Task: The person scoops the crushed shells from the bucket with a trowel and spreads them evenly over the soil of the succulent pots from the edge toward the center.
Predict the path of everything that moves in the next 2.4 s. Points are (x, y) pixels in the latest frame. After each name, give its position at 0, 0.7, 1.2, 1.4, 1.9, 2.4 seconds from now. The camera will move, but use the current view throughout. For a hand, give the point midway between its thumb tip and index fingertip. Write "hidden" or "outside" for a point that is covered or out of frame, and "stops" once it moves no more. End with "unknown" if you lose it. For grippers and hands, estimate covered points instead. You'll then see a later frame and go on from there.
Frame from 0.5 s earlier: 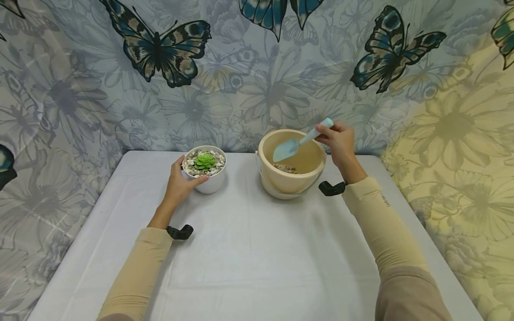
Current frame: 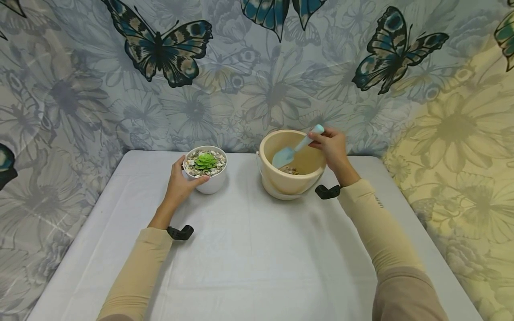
light blue trowel: (296, 148) (289, 155) (288, 155) (290, 155) (293, 157) (295, 159)
right hand: (316, 132) (301, 142) (300, 144) (302, 145) (309, 147) (315, 146)

